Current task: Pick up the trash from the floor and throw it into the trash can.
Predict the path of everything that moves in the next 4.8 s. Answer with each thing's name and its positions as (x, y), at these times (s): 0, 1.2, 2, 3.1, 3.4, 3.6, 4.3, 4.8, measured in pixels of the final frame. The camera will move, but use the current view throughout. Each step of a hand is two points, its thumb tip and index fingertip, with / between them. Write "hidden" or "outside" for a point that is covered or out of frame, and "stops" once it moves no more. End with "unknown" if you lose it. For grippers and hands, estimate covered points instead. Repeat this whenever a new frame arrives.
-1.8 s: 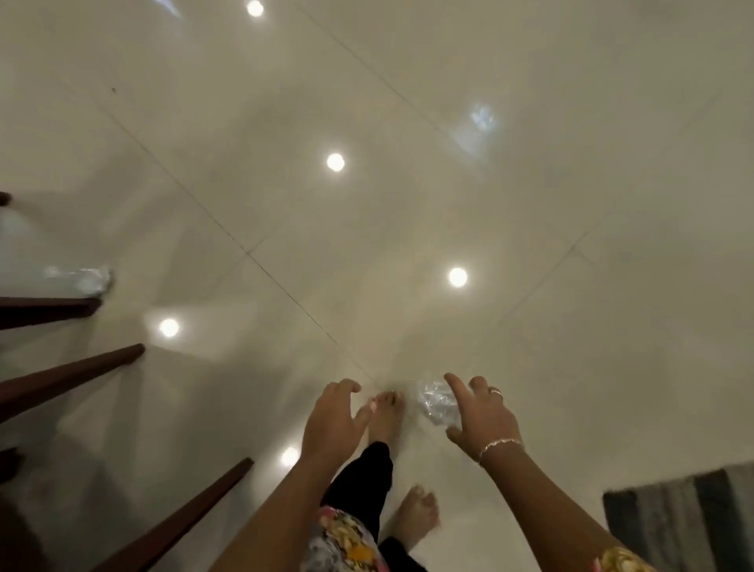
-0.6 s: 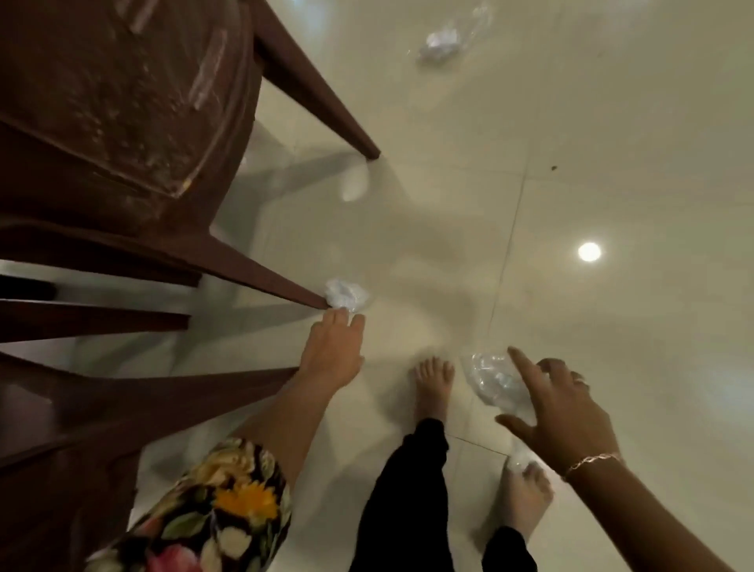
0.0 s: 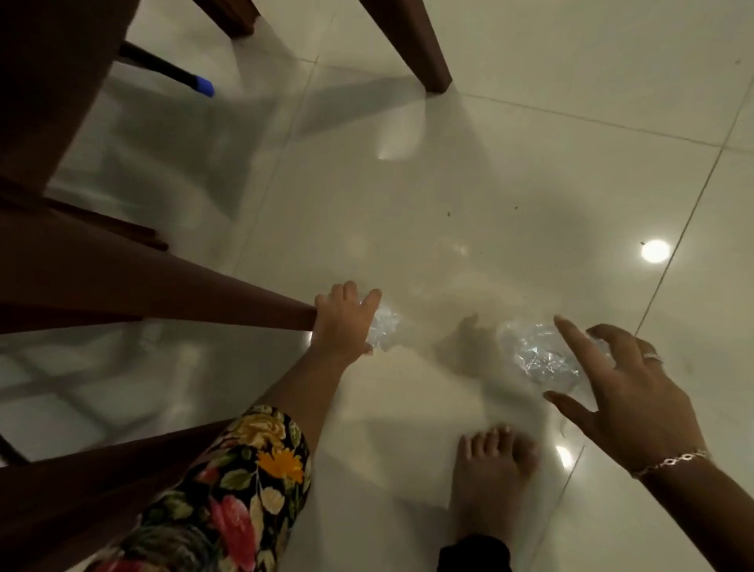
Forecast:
clear plastic bag: (544, 354) hidden hidden hidden outside outside outside outside
crumpled clear plastic wad: (381, 324) hidden hidden hidden outside outside outside outside

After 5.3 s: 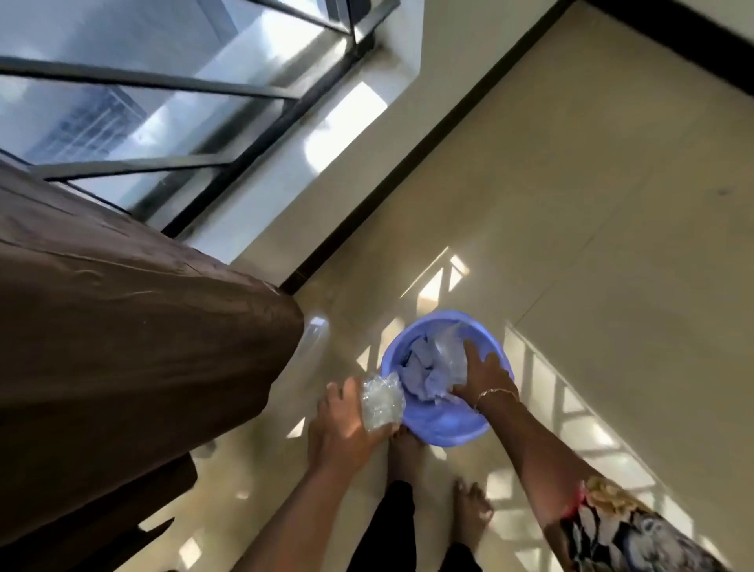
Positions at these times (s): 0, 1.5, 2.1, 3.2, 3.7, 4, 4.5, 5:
left hand: (399, 417)/(359, 377) outside unknown
right hand: (448, 382)/(468, 335) outside unknown

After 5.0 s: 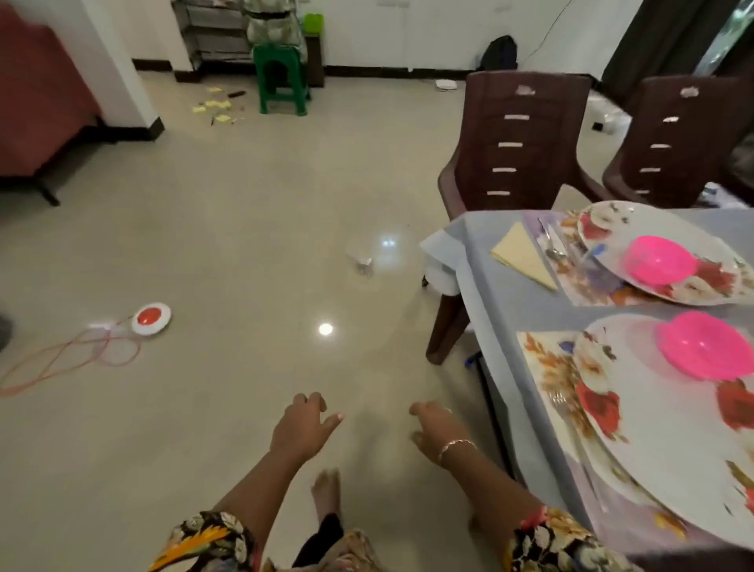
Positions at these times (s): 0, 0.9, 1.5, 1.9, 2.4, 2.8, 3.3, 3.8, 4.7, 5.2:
clear plastic wrapper with white label: (362, 261) (362, 261) (359, 260) (361, 271) (356, 243) (348, 255) (328, 302) (363, 347) (407, 424) (410, 425)
crumpled white paper: hidden hidden hidden hidden hidden (499, 479) (499, 479) (499, 479) (499, 473) (468, 507)
left hand: (342, 411)/(323, 406) (339, 189)/(331, 195) (337, 226)/(337, 228) (342, 220)/(343, 223) (358, 205)/(353, 214) (353, 215)/(363, 227) (338, 275)/(333, 277) (382, 321)/(377, 324) (422, 405)/(418, 410) (422, 405)/(420, 409)
right hand: (414, 431)/(412, 410) (376, 214)/(379, 212) (358, 246)/(361, 245) (362, 259)/(364, 256) (356, 224)/(355, 219) (348, 236)/(349, 228) (326, 294)/(338, 287) (405, 402)/(408, 408) (476, 474)/(492, 463) (463, 479)/(473, 477)

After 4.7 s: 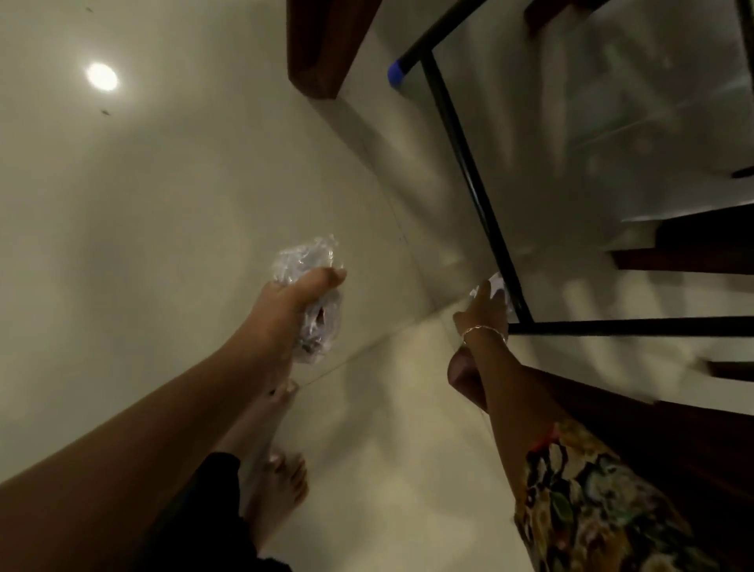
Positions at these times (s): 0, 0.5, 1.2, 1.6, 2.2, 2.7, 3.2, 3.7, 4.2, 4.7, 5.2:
clear plastic wrapper with white label: (310, 298) (316, 272) hidden hidden hidden hidden hidden hidden outside outside outside
crumpled white paper: (492, 290) (444, 349) (431, 471) hidden hidden hidden hidden outside outside outside outside
left hand: (348, 274)/(335, 286) (340, 257)/(335, 264) unknown
right hand: (464, 316)/(485, 283) (435, 322)/(447, 306) (481, 494)/(462, 463) unknown

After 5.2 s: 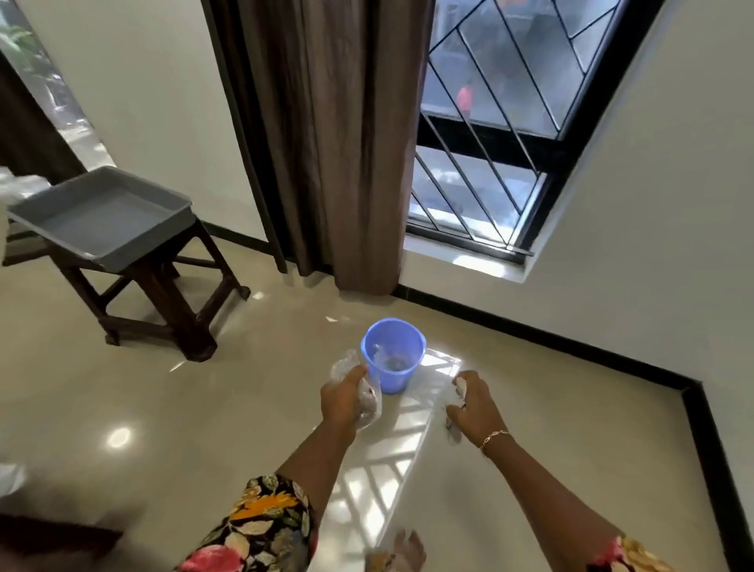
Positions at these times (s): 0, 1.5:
clear plastic wrapper with white label: (359, 390) (401, 334)
left hand: (368, 368)/(363, 379) (404, 325)/(371, 318)
right hand: (450, 413)/(451, 387) (413, 346)/(415, 333)

